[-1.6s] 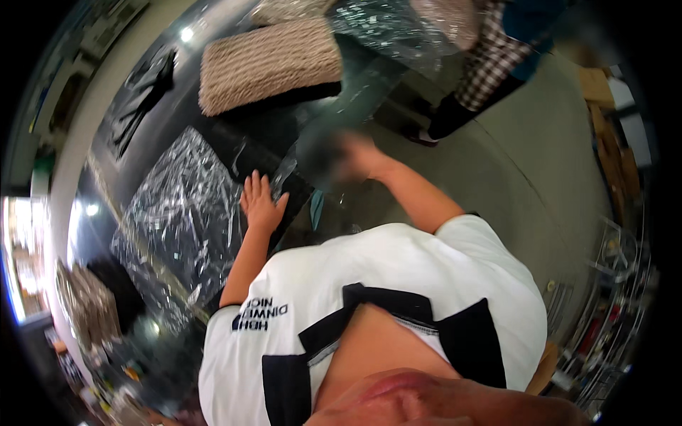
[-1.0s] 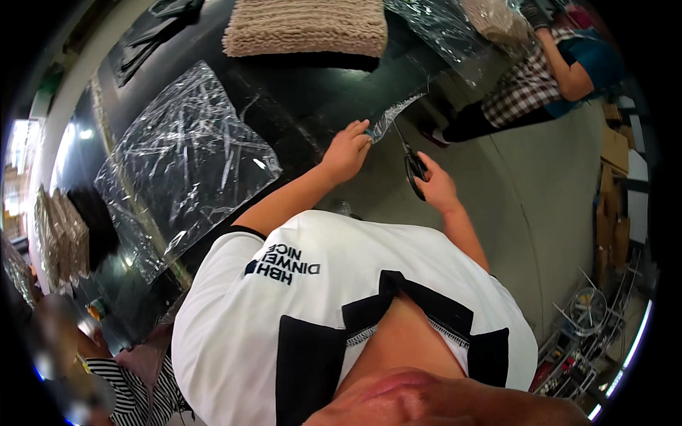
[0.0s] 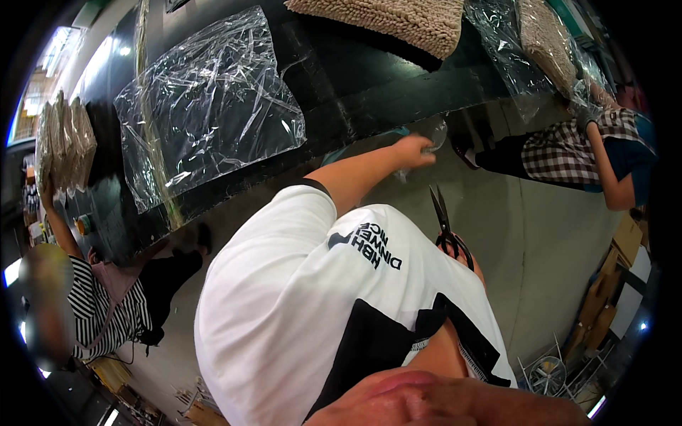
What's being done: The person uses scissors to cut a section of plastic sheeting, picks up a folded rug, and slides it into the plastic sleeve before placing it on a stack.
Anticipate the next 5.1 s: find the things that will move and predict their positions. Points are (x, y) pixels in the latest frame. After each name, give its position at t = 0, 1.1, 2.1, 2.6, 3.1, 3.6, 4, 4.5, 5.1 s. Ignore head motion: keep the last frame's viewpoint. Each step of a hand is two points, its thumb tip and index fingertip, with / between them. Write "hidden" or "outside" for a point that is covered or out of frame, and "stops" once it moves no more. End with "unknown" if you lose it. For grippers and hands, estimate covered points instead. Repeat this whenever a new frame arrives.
black scissors: (447, 228) (310, 128) (376, 227) (354, 219) (350, 214) (348, 215) (342, 209) (341, 209) (336, 209)
clear plastic sleeve: (208, 106) (214, 100) (138, 177) (141, 203) (140, 182) (152, 184) (139, 205) (136, 216) (133, 246)
left hand: (428, 158)/(425, 147) (293, 27)/(282, 15) (315, 168)/(322, 173) (329, 170)/(334, 172) (327, 167)/(334, 172) (329, 172)/(334, 174) (329, 179)/(334, 180) (328, 186)/(335, 189) (327, 197)/(333, 201)
right hand: (446, 261)/(444, 233) (309, 151)/(322, 129) (351, 223)/(379, 201) (332, 237)/(358, 208) (331, 228)/(349, 215) (331, 232)/(350, 208) (323, 225)/(344, 203) (324, 227)/(348, 203) (319, 221)/(339, 205)

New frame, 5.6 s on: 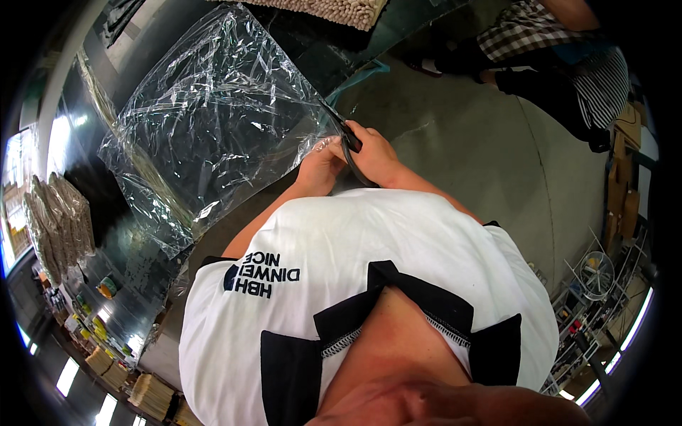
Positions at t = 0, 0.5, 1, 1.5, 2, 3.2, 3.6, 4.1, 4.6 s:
black scissors: (346, 134) (346, 137) (339, 129) (336, 129) (335, 120) (358, 160) (359, 158) (360, 149) (361, 144)
clear plastic sleeve: (216, 128) (216, 129) (214, 127) (213, 127) (213, 128) (214, 108) (213, 101) stops
left hand: (341, 149)/(343, 140) (341, 147)/(340, 143) (338, 150)/(341, 152) (337, 149)/(342, 148) (343, 165)/(348, 164) (354, 119)/(358, 105) (353, 113)/(357, 100) (350, 111)/(357, 93) (348, 109)/(358, 89)
right hand: (337, 147)/(350, 124) (339, 147)/(347, 128) (334, 143)/(343, 118) (329, 144)/(342, 120) (327, 138)/(340, 113) (350, 138)/(352, 122) (351, 130)/(351, 122) (349, 122)/(348, 108) (344, 118)/(342, 106)

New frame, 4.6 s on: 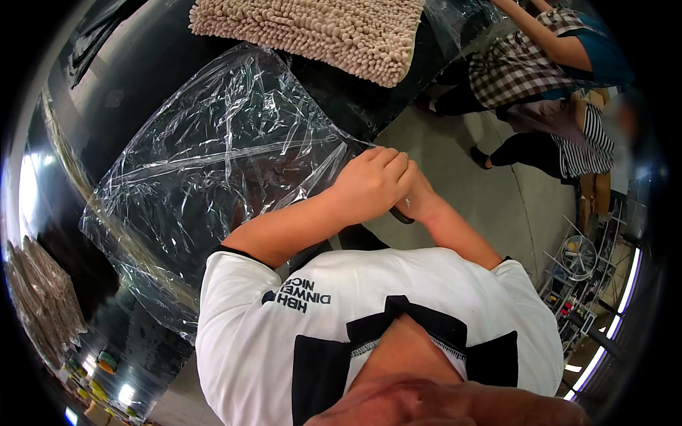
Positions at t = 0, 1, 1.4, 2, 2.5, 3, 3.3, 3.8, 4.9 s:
black scissors: (400, 214) (400, 205) (363, 159) (370, 164) (370, 158) (369, 155) (369, 155) (358, 142) (366, 179)
clear plastic sleeve: (222, 174) (221, 172) (239, 176) (209, 167) (206, 166) (206, 167) (204, 166) (204, 166) (219, 181)
left hand: (396, 185)/(407, 164) (400, 178)/(415, 155) (284, 93)/(296, 63) (292, 105)/(297, 104) (291, 97)/(295, 98) (291, 96)/(293, 95) (288, 95)/(291, 94) (291, 94)/(298, 89) (357, 150)/(363, 135)
right hand: (379, 186)/(376, 173) (372, 176)/(368, 167) (361, 180)/(368, 146) (367, 189)/(373, 153) (364, 184)/(365, 147) (363, 180)/(363, 144) (365, 178)/(365, 143) (358, 171)/(360, 134) (360, 188)/(366, 159)

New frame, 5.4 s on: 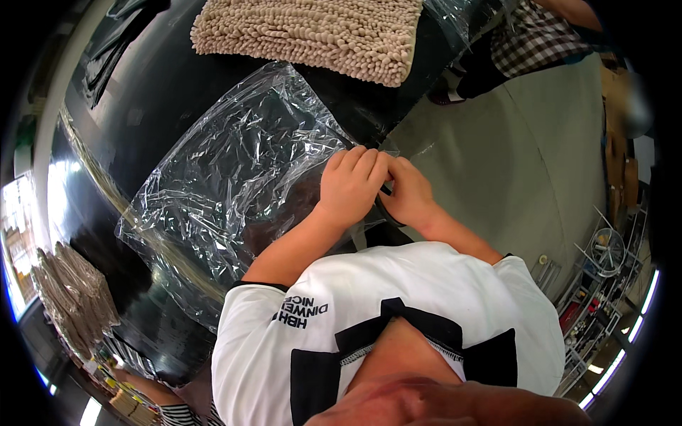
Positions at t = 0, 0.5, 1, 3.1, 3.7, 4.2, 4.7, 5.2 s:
black scissors: (384, 190) (380, 187) (377, 184) (365, 142) (369, 148) stops
clear plastic sleeve: (243, 183) (247, 184) (246, 192) (265, 184) (265, 179) (273, 196) stops
left hand: (377, 173)/(383, 154) (375, 171)/(382, 156) (376, 169)/(386, 158) (405, 192)/(411, 181) (305, 108)/(312, 81) (320, 117)/(327, 105) (320, 117)/(323, 112) (324, 123)/(328, 119)
right hand: (378, 190)/(376, 159) (375, 191)/(378, 159) (368, 183)/(371, 152) (358, 169)/(368, 135) (366, 176)/(379, 140) (360, 179)/(377, 138) stops

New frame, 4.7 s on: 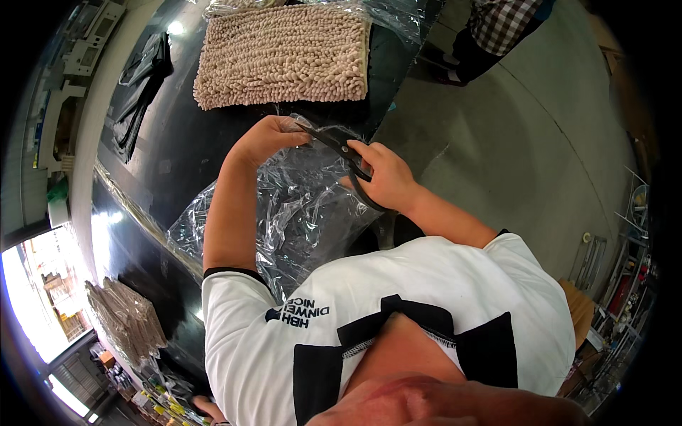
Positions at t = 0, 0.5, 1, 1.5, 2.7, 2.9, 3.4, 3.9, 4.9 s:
black scissors: (347, 152) (348, 152) (343, 150) (321, 145) (336, 139) (375, 156) (392, 117) hidden hidden
clear plastic sleeve: (282, 208) (283, 206) (281, 210) (276, 222) (192, 206) (195, 208) (187, 221) (192, 230) (158, 289)
folded beige shaggy rug: (285, 58) (285, 58) (285, 58) (285, 58) (285, 58) (285, 58) (285, 58) (285, 58) (287, 104)
left hand: (304, 139)/(308, 135) (308, 143)/(313, 140) (315, 148)/(322, 141) (254, 168)/(256, 163) (264, 256)/(251, 223) (245, 261)/(232, 233) (273, 211)/(247, 200) (280, 257)/(260, 239) (285, 163)/(282, 155)
right hand: (346, 183)/(353, 147) (346, 181)/(352, 144) (343, 179)/(348, 144) (319, 168)/(324, 138) (352, 152)/(343, 127) (362, 143)/(354, 117) (398, 76)/(398, 69) (321, 69)/(313, 58) (300, 69)/(293, 73)

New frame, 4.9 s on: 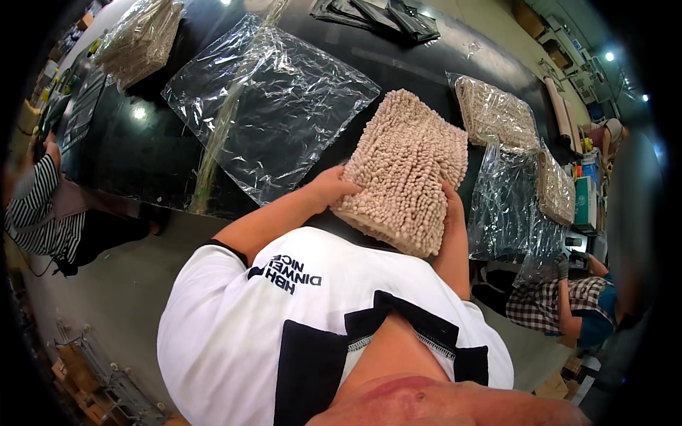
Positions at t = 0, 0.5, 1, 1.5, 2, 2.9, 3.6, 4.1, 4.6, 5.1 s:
clear plastic sleeve: (266, 106) (266, 106) (266, 106) (266, 106) (266, 106) (266, 106) (259, 104) (262, 107) (262, 109) (258, 96)
folded beige shaggy rug: (403, 173) (290, 100) (282, 125) (274, 121) (284, 121) (277, 133) (438, 173) (407, 183) (408, 182) (341, 196)
left hand: (359, 188)/(361, 181) (221, 118)/(227, 107) (179, 149)/(190, 144) (217, 126)/(218, 125) (246, 130)/(256, 117) (251, 119)/(255, 112) (323, 166)/(307, 141) (300, 162)/(299, 155) (288, 154)/(287, 156) (257, 128)/(258, 126)
right hand: (437, 180)/(429, 172) (305, 128)/(308, 117) (301, 137)/(296, 138) (300, 141)/(322, 122) (308, 127)/(309, 114) (278, 139)/(284, 130) (452, 183)/(436, 162) (430, 204)/(427, 179) (429, 208)/(425, 180) (367, 212)/(367, 195)

